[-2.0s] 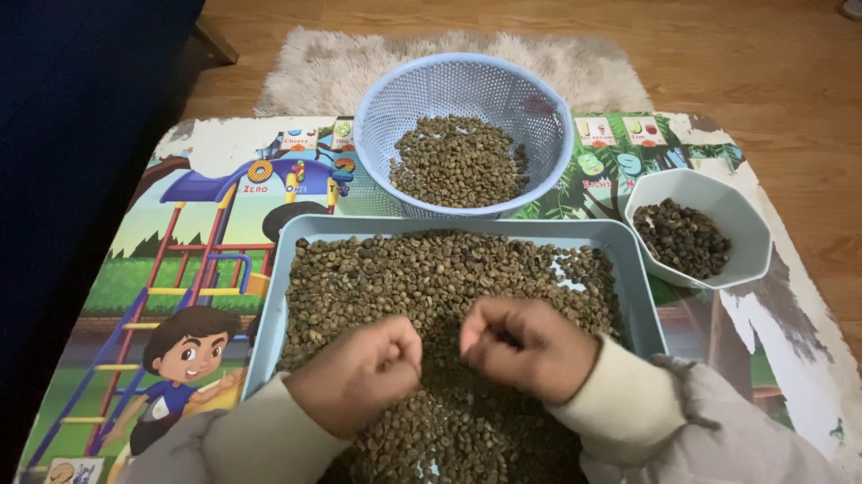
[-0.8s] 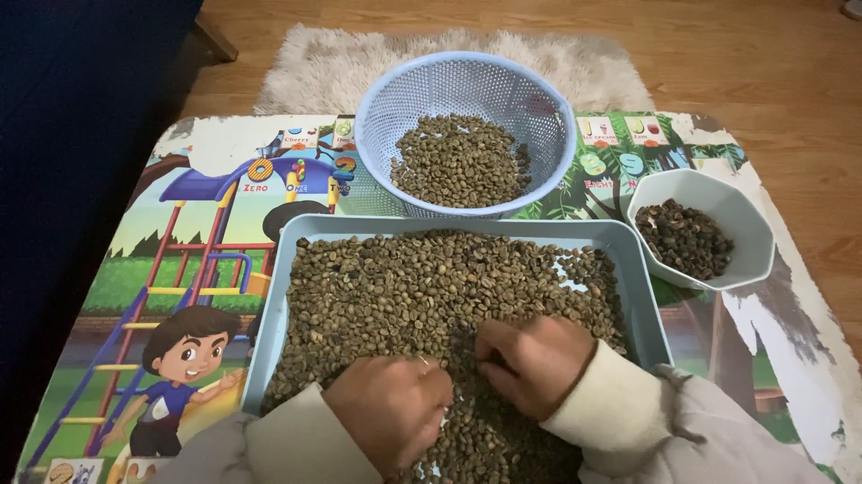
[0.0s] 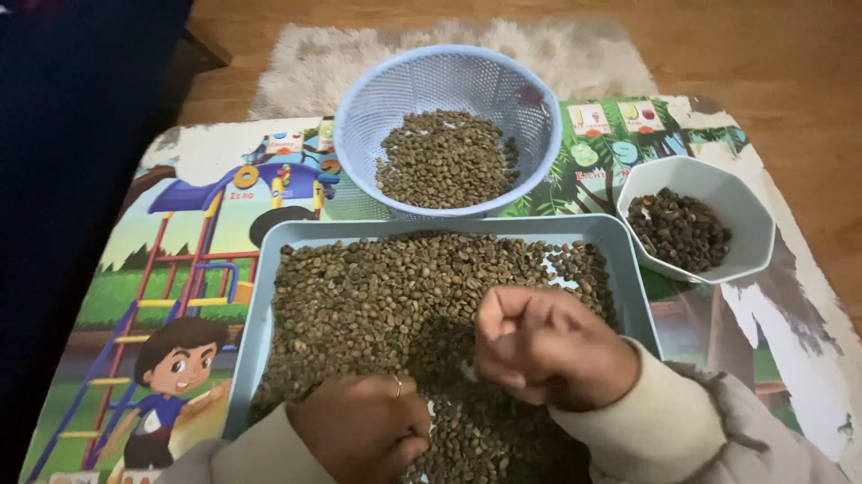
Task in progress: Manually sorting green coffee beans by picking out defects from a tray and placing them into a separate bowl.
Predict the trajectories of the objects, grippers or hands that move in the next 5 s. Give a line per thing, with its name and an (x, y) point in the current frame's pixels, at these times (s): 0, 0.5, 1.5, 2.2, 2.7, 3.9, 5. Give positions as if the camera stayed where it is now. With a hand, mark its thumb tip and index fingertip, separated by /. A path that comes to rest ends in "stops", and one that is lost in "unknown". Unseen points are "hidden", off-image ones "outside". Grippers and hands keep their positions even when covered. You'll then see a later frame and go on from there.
handful of green coffee beans: hidden hidden hidden (528, 367) hidden (574, 396) hidden
left hand: (412, 445)/(408, 440) (425, 428)/(425, 413) (430, 408)/(426, 397) (449, 399)/(445, 402) (484, 431)/(487, 431) (489, 415)/(497, 408) (468, 452)/(483, 423)
right hand: (503, 347)/(500, 348) (516, 339)/(502, 340) (550, 367)/(546, 381) (511, 390)/(501, 385) (555, 360)/(544, 374) (565, 422)/(554, 407) (639, 358)/(627, 350)

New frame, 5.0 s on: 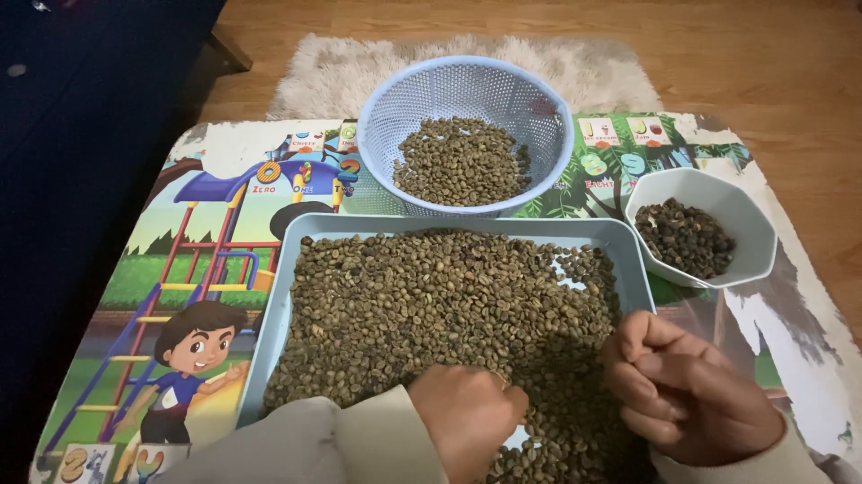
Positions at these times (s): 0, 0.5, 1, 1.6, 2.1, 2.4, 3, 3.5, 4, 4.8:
left hand: (472, 451)/(487, 423) (493, 400)/(477, 410) (519, 439)/(514, 436) (462, 369)/(472, 366) (481, 414)/(479, 422) (481, 424)/(487, 429) (466, 368)/(473, 391) (439, 377)/(430, 388) (461, 351)/(461, 355) (466, 346)/(465, 348)
right hand: (647, 360)/(634, 351) (552, 447)/(540, 438) (658, 365)/(648, 375) (554, 435)/(542, 429) (554, 344)/(522, 349) (564, 344)/(546, 373) (551, 389)/(533, 382) (512, 381)/(504, 372) (528, 356)/(524, 343) (516, 382)/(505, 375)

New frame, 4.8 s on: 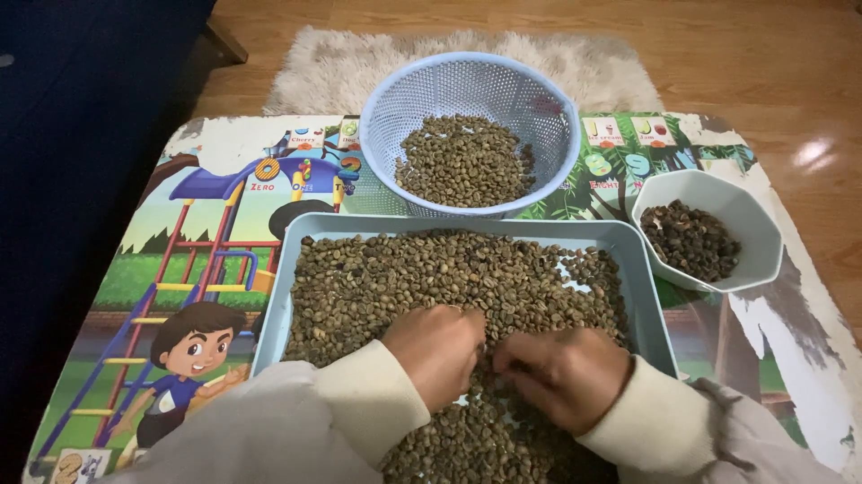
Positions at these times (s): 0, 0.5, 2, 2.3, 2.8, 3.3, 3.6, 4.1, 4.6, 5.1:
left hand: (463, 347)/(463, 348) (439, 329)/(448, 329) (506, 404)/(496, 413) (475, 334)/(486, 338) (485, 377)/(482, 382) (461, 321)/(453, 333) (446, 318)/(448, 330) (466, 387)/(465, 373) (474, 188)/(455, 156) (458, 371)/(480, 375)
right hand: (514, 384)/(504, 376) (522, 376)/(513, 358) (556, 368)/(535, 353) (541, 360)/(540, 347) (602, 311)/(604, 339) (504, 379)/(495, 377) (491, 383)/(488, 371) (514, 162)/(532, 178) (606, 287)/(589, 280) (598, 402)/(586, 380)

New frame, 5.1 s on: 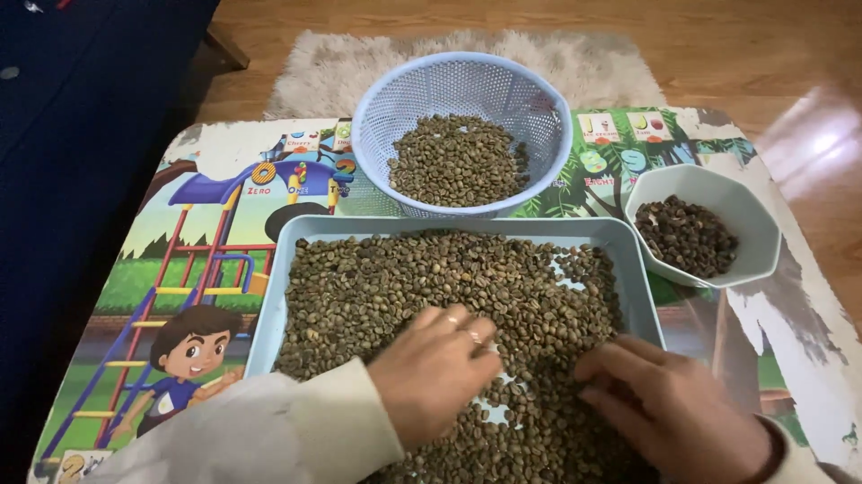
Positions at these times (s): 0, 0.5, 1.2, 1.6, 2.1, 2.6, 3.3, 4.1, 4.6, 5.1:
left hand: (453, 371)/(476, 375) (484, 400)/(497, 378) (480, 391)/(491, 379) (446, 358)/(472, 357) (480, 376)/(475, 368) (483, 354)/(489, 369) (471, 359)/(480, 354) (464, 370)/(487, 366) (482, 400)/(486, 385) (476, 372)/(475, 379)
right hand: (594, 402)/(582, 380) (566, 407)/(556, 394) (544, 393)/(535, 377) (519, 391)/(518, 378) (543, 404)/(532, 396) (533, 405)/(525, 405) (521, 404)/(521, 389) (533, 400)/(530, 389) (544, 428)/(534, 428) (565, 398)/(550, 393)

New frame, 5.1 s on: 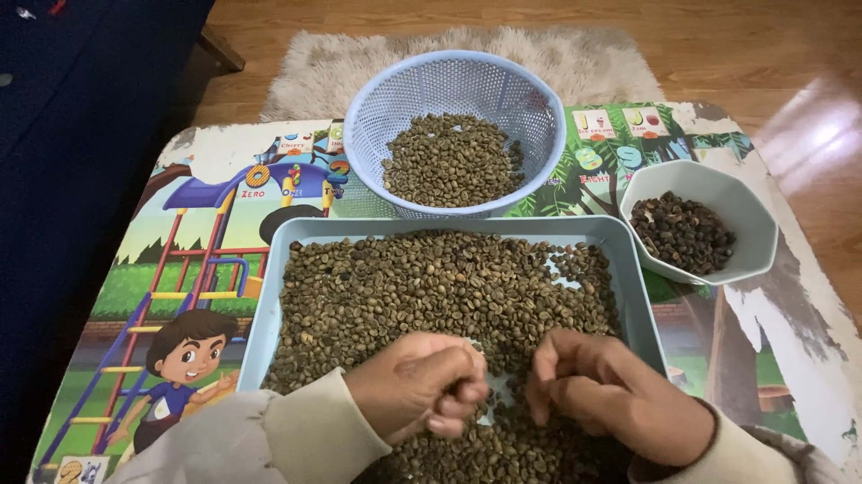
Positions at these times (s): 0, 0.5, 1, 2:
left hand: (471, 371)/(470, 378) (479, 405)/(474, 401) (484, 404)/(478, 401) (484, 406)/(483, 410)
right hand: (561, 396)/(546, 391) (514, 424)/(518, 408) (522, 416)/(507, 414) (540, 425)/(525, 430)

